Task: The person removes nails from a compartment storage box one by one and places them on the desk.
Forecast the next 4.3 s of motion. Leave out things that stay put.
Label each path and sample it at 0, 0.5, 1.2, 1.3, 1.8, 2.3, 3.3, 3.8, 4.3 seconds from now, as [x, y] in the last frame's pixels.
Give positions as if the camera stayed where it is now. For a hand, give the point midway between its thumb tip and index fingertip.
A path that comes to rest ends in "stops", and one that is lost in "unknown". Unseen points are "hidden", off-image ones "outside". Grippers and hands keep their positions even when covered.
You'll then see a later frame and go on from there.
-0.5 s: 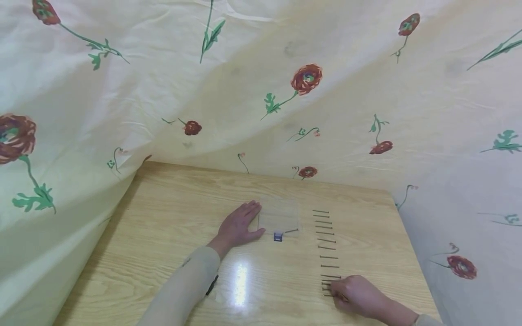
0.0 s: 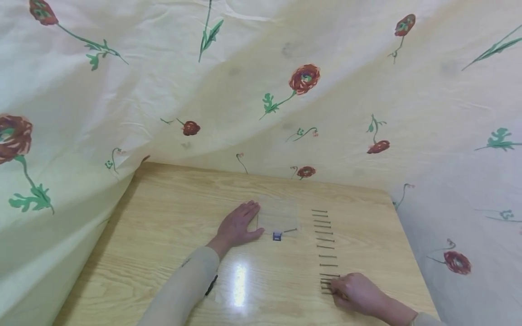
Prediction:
right hand: [342, 296] [331, 278] [297, 225] [293, 223] [290, 223] [293, 226] [298, 231] [296, 233] [296, 236]

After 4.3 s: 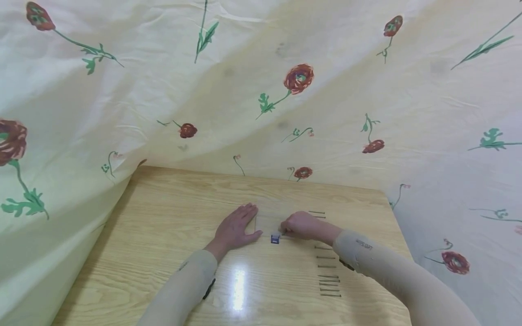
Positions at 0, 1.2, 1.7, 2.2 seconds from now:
dark metal nail: [284, 231] [298, 224] [323, 257] [326, 280]
right hand: [294, 236] [307, 227] [335, 263] [339, 293]

